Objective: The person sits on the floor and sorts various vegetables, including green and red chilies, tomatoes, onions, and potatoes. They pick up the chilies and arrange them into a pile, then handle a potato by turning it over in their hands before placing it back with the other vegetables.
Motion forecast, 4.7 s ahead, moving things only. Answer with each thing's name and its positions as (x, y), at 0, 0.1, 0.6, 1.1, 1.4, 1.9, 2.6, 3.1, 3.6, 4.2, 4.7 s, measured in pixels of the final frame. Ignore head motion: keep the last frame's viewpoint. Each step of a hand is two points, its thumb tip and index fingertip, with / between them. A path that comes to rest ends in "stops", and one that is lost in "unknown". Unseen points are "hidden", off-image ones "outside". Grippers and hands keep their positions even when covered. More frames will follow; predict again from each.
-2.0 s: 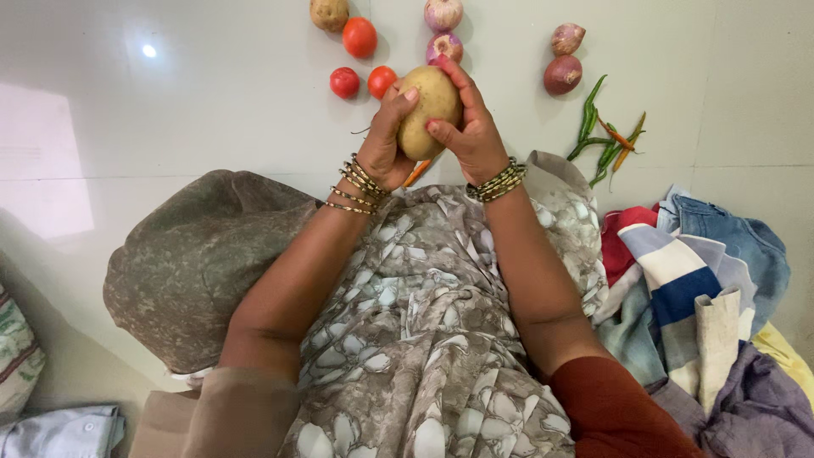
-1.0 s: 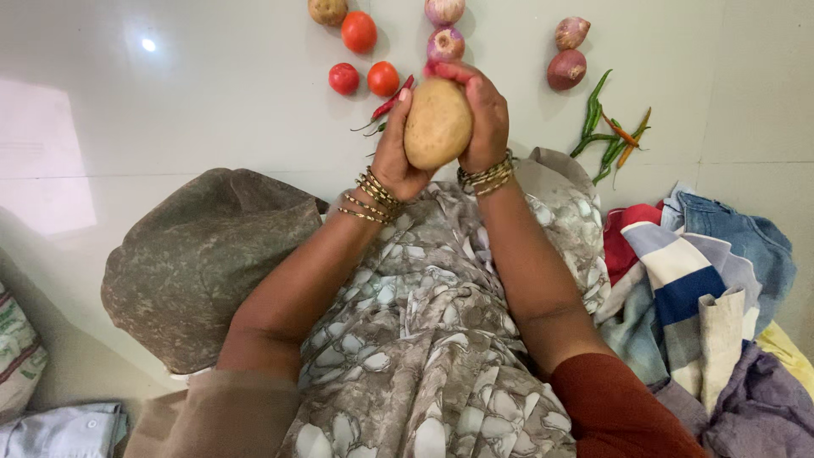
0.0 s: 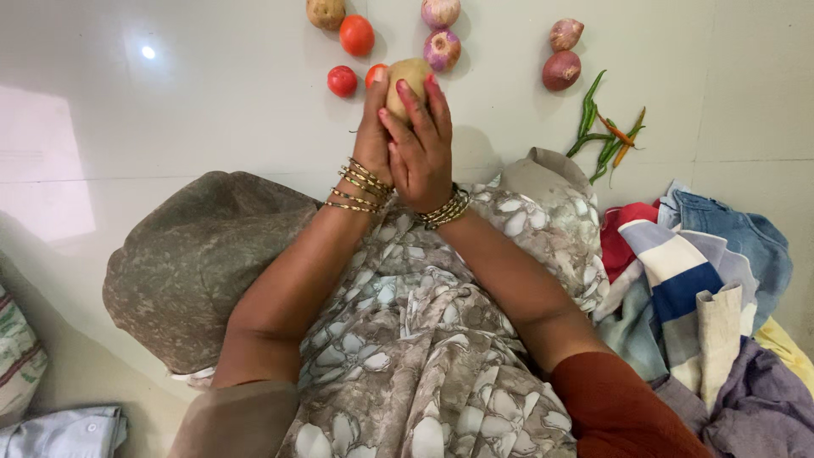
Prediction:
large potato: (408, 87) (411, 84) (455, 130) (399, 77) (416, 98) (440, 128) (387, 76) (443, 113) (433, 128) (420, 100) (452, 143)
left hand: (377, 72)/(422, 76) (380, 78)/(420, 76) (448, 129)/(443, 95) (363, 67)/(417, 73) (398, 89)/(432, 84) (429, 115)/(451, 102) (362, 72)/(363, 49) (395, 92)/(439, 85) (425, 106)/(429, 86) (394, 97)/(411, 68) (442, 147)/(443, 98)
right hand: (395, 139)/(385, 107) (398, 134)/(388, 104) (470, 74)/(445, 83) (389, 133)/(381, 97) (409, 116)/(410, 81) (460, 67)/(433, 86) (385, 133)/(397, 83) (489, 69)/(449, 63) (457, 94)/(443, 81) (406, 134)/(402, 102) (472, 94)/(454, 94)

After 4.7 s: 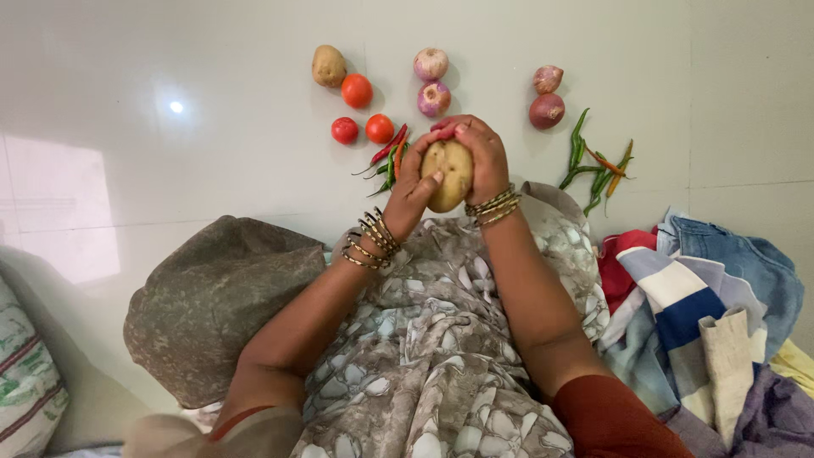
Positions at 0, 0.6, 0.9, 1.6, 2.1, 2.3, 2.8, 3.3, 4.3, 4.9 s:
large potato: (448, 174) (400, 131) (364, 124) (417, 164) (394, 135) (392, 130) (423, 162) (408, 142) (415, 158) (387, 123)
left hand: (438, 178)/(438, 135) (388, 130)/(395, 113) (329, 112)/(358, 96) (412, 148)/(420, 133) (367, 128)/(398, 116) (360, 124)/(400, 116) (434, 164)/(424, 134) (379, 129)/(408, 118) (365, 135)/(411, 129) (360, 120)/(366, 112)
right hand: (464, 131)/(447, 131) (401, 167)/(411, 117) (390, 172)/(389, 139) (428, 140)/(418, 116) (406, 154)/(423, 112) (388, 174)/(391, 133) (437, 130)/(426, 119) (426, 142)/(433, 107) (454, 133)/(423, 110) (385, 167)/(385, 134)

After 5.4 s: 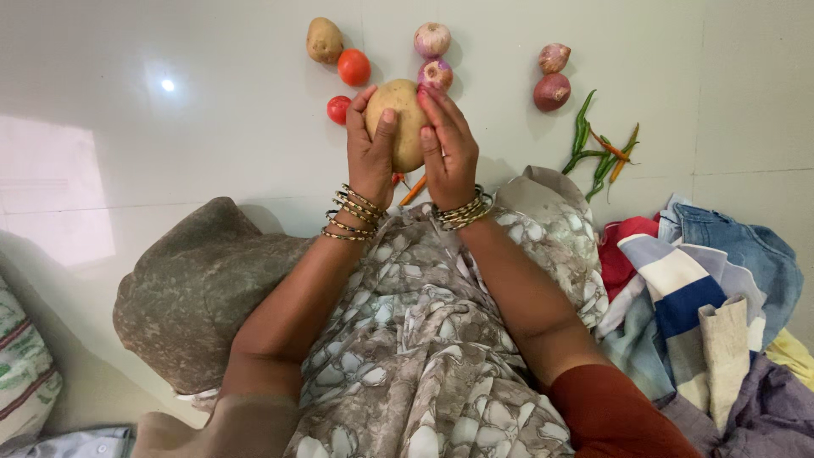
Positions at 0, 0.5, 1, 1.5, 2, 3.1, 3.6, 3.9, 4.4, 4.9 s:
large potato: (399, 123) (422, 146) (429, 153) (434, 143) (382, 110) (382, 116) (419, 151) (418, 146) (402, 127) (413, 159)
left hand: (387, 111)/(377, 89) (424, 143)/(405, 105) (419, 138)/(404, 113) (454, 171)/(419, 108) (357, 113)/(382, 96) (347, 108)/(367, 88) (407, 137)/(409, 113) (392, 126)/(406, 107) (362, 117)/(406, 114) (360, 127)/(417, 127)
right hand: (426, 125)/(423, 93) (446, 113)/(419, 97) (456, 126)/(427, 92) (457, 101)/(429, 94) (373, 161)/(383, 130) (376, 173)/(366, 143) (442, 115)/(419, 105) (448, 106)/(423, 102) (389, 155)/(391, 123) (447, 111)/(413, 115)

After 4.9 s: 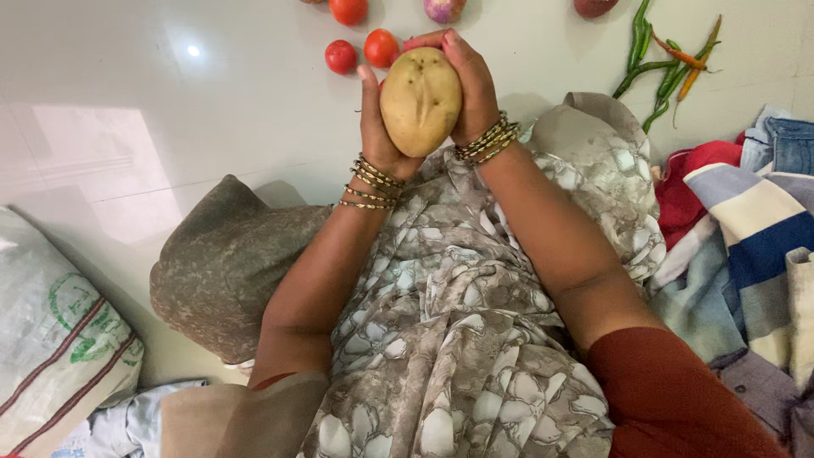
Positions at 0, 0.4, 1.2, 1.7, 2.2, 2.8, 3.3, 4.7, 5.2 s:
large potato: (421, 100) (444, 98) (385, 71) (417, 103) (429, 98) (362, 67) (422, 104) (431, 107) (422, 90)
left hand: (357, 70)/(425, 60) (415, 73)/(412, 64) (342, 51)/(390, 53) (409, 77)/(421, 51) (422, 81)/(420, 45) (315, 53)/(360, 38) (414, 79)/(427, 44) (455, 125)/(435, 56) (399, 90)/(411, 51)
right hand: (453, 33)/(413, 46) (469, 32)/(445, 51) (366, 129)/(349, 97) (420, 78)/(411, 40) (456, 35)/(429, 26) (379, 122)/(364, 83) (430, 73)/(418, 27) (443, 53)/(427, 49) (455, 34)/(413, 34)

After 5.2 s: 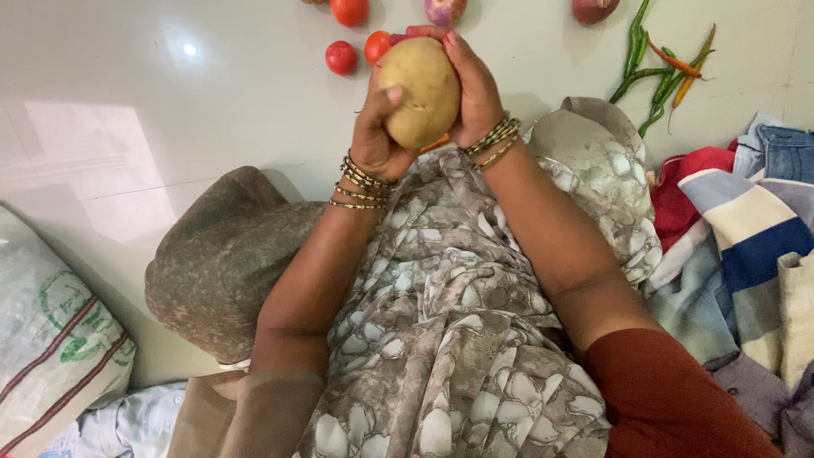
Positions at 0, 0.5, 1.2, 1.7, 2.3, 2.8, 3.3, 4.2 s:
large potato: (420, 92) (395, 103) (405, 147) (417, 164) (357, 177) (354, 120) (276, 22) (380, 1)
left hand: (397, 91)/(409, 52) (361, 74)/(378, 59) (408, 71)/(449, 81) (462, 133)/(441, 51) (367, 49)/(413, 5) (383, 17)/outside outside (429, 20)/outside
right hand: (454, 36)/(412, 35) (402, 101)/(424, 48) (413, 141)/(406, 119) (481, 32)/(459, 5) (415, 116)/(419, 48) (425, 84)/outside (369, 52)/outside outside

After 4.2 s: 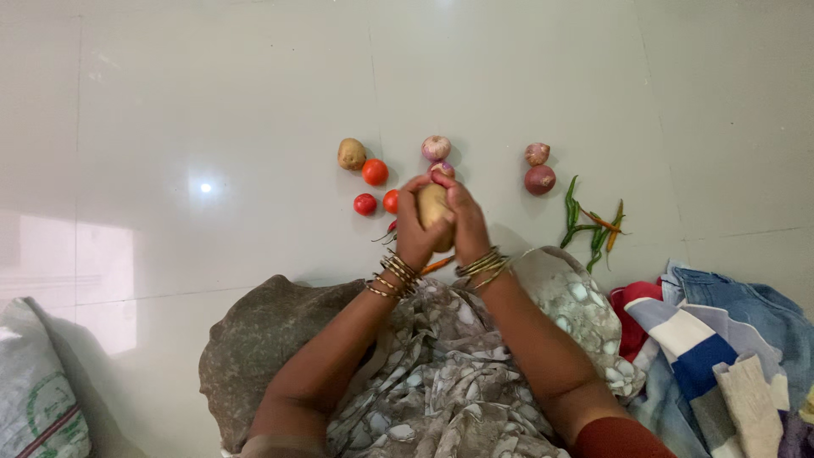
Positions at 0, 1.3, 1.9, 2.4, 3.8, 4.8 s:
large potato: (435, 214) (427, 214) (318, 187) (344, 179) stops
bunch of long green chilies: (570, 215) (570, 215) (570, 215) (570, 215) (556, 195) (586, 165)
left hand: (445, 214)/(425, 178) (421, 196)/(423, 191) (299, 177)/(287, 181) (312, 196)/(301, 198) (449, 322)/(443, 312) (467, 255)/(462, 253)
right hand: (457, 187)/(436, 178) (459, 189)/(446, 178) (424, 217)/(419, 205) (551, 198)/(566, 188) (557, 212)/(566, 208) (581, 175)/(588, 162)

